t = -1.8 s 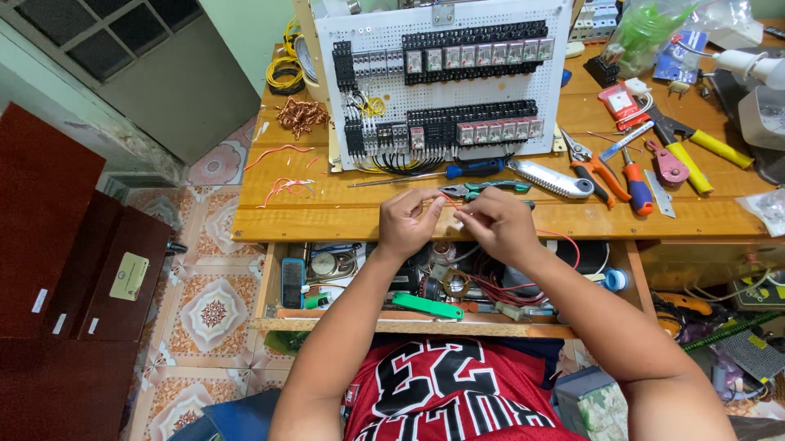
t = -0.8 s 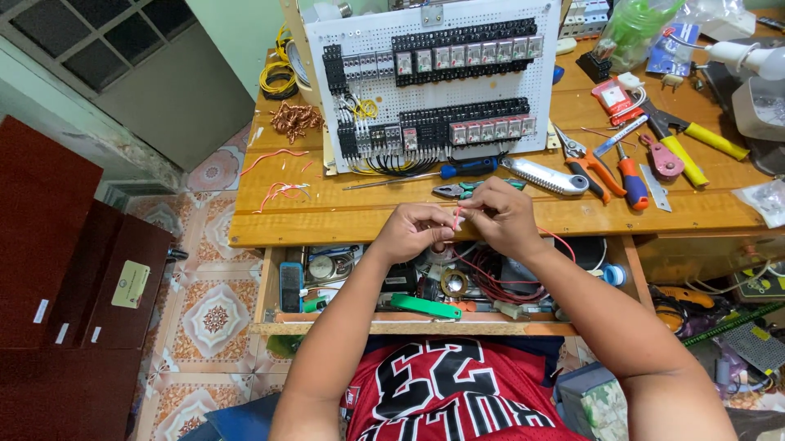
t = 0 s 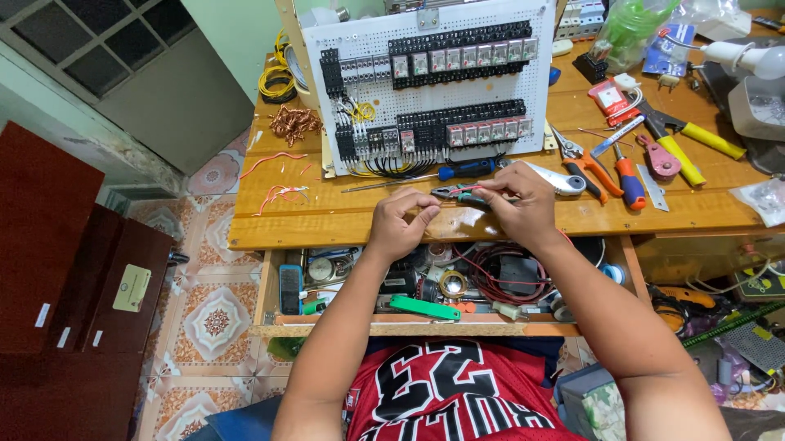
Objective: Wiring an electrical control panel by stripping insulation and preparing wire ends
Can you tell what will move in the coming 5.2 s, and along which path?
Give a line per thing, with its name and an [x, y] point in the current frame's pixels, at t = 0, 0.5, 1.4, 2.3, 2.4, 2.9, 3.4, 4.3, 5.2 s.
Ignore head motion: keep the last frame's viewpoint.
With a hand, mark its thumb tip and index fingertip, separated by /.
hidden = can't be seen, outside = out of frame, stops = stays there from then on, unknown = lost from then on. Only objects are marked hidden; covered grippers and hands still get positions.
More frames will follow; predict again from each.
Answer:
red insulated copper wire: [464, 192] [452, 206] [456, 205] [449, 211] [449, 211] [440, 209] [436, 209] [443, 208] [441, 202]
green and black handled pliers: [469, 194] [469, 194] [470, 193] [479, 175] [483, 173] [465, 190] [459, 197] stops
left hand: [440, 207]/[440, 204] [439, 216]/[446, 212] [410, 198]/[414, 200] [415, 190]/[414, 190] [415, 191]/[415, 191] [419, 193]/[419, 195] [422, 195]/[422, 198] [426, 194]/[426, 198] [421, 193]/[429, 189]
right hand: [475, 188]/[479, 181] [460, 203]/[463, 199] [476, 187]/[481, 177] [489, 186]/[498, 185] [491, 181]/[497, 191] [467, 203]/[487, 205] stops

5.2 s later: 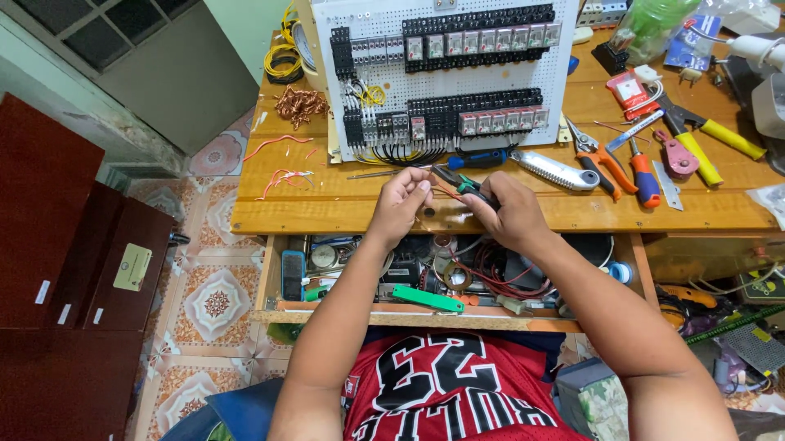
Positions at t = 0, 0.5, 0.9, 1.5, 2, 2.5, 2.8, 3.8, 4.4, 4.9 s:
red insulated copper wire: [446, 192] [444, 188] [455, 177] [439, 191] [460, 193] [468, 207] [461, 206] [426, 173] [403, 171] [391, 173]
green and black handled pliers: [469, 187] [477, 175] [487, 164] [475, 177] [478, 170] [470, 180] [463, 178] [359, 180] [330, 174] [314, 158]
left hand: [426, 182]/[435, 178] [427, 180]/[436, 181] [442, 199]/[455, 210] [394, 165]/[403, 134] [462, 190]/[463, 206] [465, 206]/[461, 216] [460, 209]/[455, 214] [368, 220]/[371, 226] [348, 230]/[355, 233] [341, 239]/[354, 245]
right hand: [467, 197]/[488, 198] [478, 184]/[497, 190] [490, 173]/[504, 184] [480, 185]/[492, 196] [484, 177]/[496, 194] [479, 183]/[484, 203] [474, 179]/[479, 201] [371, 176]/[381, 199] [334, 171]/[341, 194] [319, 156]/[328, 179]

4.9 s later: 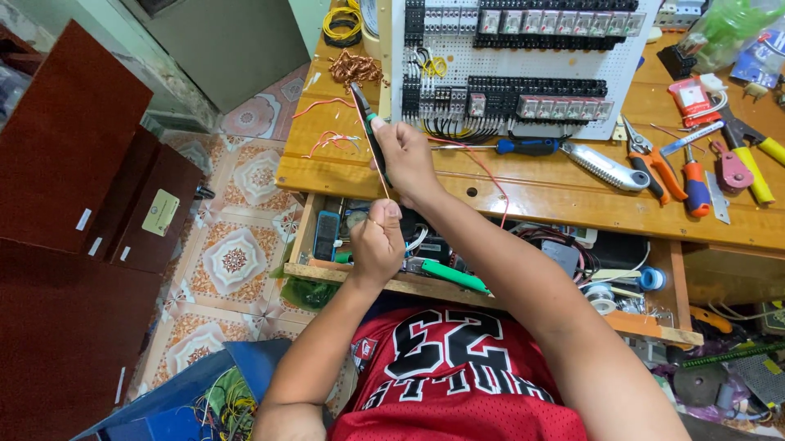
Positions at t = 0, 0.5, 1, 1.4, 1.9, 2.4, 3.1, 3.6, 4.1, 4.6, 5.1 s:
red insulated copper wire: [448, 147] [436, 147] [443, 147] [377, 121] [405, 164] [438, 197] [433, 199] [428, 157] [432, 164] [442, 194] [458, 184]
green and black handled pliers: [372, 123] [365, 107] [365, 94] [424, 111] [456, 159] [473, 149] [476, 152] [467, 159] [469, 157] [476, 154] [490, 147]
left hand: [389, 205]/[400, 214] [389, 209]/[400, 221] [380, 211]/[391, 218] [327, 184]/[348, 196] [330, 110]/[356, 102] [433, 139]/[435, 142] [429, 130]/[430, 123] [405, 110]/[406, 95] [422, 113]/[427, 98] [415, 117]/[437, 113] [445, 112]/[459, 115]
right hand: [377, 120]/[382, 146] [370, 104]/[377, 130] [372, 90]/[377, 119] [429, 112]/[431, 140] [465, 157]/[461, 182] [479, 154]/[481, 174] [480, 156]/[481, 175] [476, 162]/[477, 180] [477, 161]/[479, 179] [481, 164]/[492, 179] [489, 159]/[503, 173]

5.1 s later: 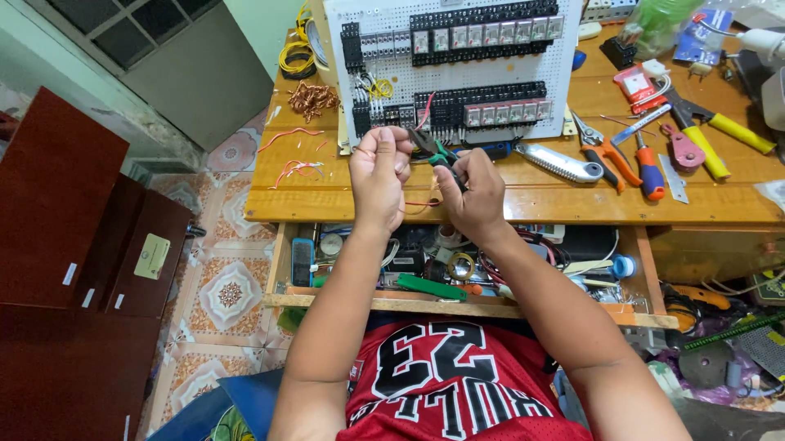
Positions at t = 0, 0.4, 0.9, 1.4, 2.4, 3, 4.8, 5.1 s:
red insulated copper wire: [415, 196] [407, 195] [406, 188] [404, 191] [416, 191] [425, 199] [362, 265] [301, 229]
green and black handled pliers: [442, 157] [425, 166] [425, 163] [428, 164] [433, 160] [433, 160] hidden [326, 116]
left hand: [390, 131]/[404, 131] [394, 154]/[383, 144] [388, 152]/[385, 155] [390, 136]/[380, 147] [414, 145]/[395, 147] [426, 153]/[410, 170] [392, 247]/[362, 277] [311, 232]/[274, 286]
right hand: [441, 169]/[459, 180] [427, 176]/[448, 183] [426, 175]/[447, 183] [430, 174]/[449, 180] [433, 171]/[453, 179] [434, 168]/[450, 181] [371, 38]/[404, 59] [351, 120]/[380, 129]

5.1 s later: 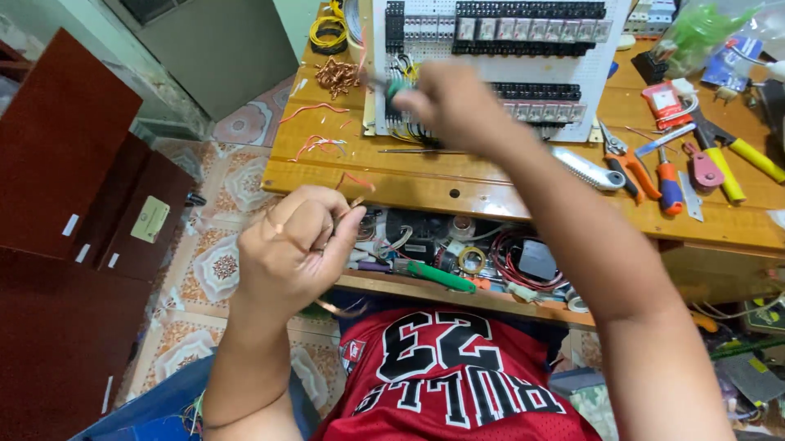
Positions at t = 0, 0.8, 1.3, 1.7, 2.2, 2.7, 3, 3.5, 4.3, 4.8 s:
red insulated copper wire: [350, 202] [339, 203] [419, 192] [478, 170] [518, 153] [538, 142] [530, 151] [495, 154] [500, 152] [493, 150]
green and black handled pliers: [395, 89] [405, 149] [523, 181] [526, 183] [542, 173] stops
left hand: [359, 206]/[317, 257] [358, 195]/[309, 229] [458, 158]/[417, 179] [518, 158]/[482, 172] [515, 142]/[496, 161] [508, 138]/[468, 162] [516, 142]/[477, 167] [490, 148]/[457, 171] [496, 156]/[464, 188] [478, 162]/[456, 183]
right hand: [395, 101]/[423, 114] [404, 161]/[427, 159] [516, 196]/[541, 192] [510, 196]/[534, 192] [527, 167]/[518, 165] [570, 143]/[561, 164] [548, 154]/[536, 161] [505, 145]/[499, 134] [507, 149]/[501, 150] [502, 149]/[501, 155]

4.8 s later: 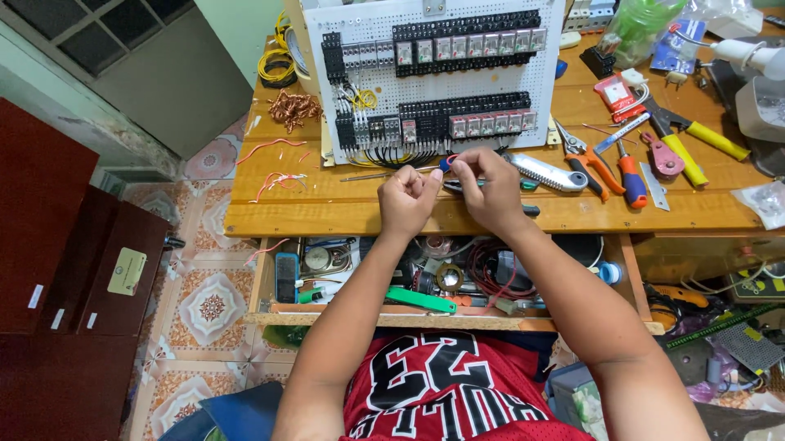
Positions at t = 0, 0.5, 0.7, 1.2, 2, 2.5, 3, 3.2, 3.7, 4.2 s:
red insulated copper wire: [449, 163] [446, 182] [444, 185] [461, 178] [445, 188] [449, 192] [413, 180] [414, 181] [420, 168] [452, 177]
green and black handled pliers: [481, 190] [481, 190] [481, 190] [481, 190] [473, 192] [454, 167] [424, 179] [425, 180] [436, 172] [505, 102]
left hand: [437, 176]/[417, 200] [446, 181]/[434, 204] [442, 179]/[442, 199] [411, 166]/[421, 190] [389, 162]/[403, 185] [396, 164]/[413, 187] [400, 170]/[409, 191] [400, 170]/[410, 192] [414, 172]/[415, 192] [469, 206]/[451, 223]
right hand: [457, 161]/[457, 167] [447, 172]/[447, 173] [446, 174]/[445, 174] [475, 164]/[481, 161] [497, 213]/[501, 197] [485, 167]/[484, 189] [452, 188]/[468, 191] [449, 190]/[467, 190] [451, 182]/[468, 187] [523, 110]/[522, 133]

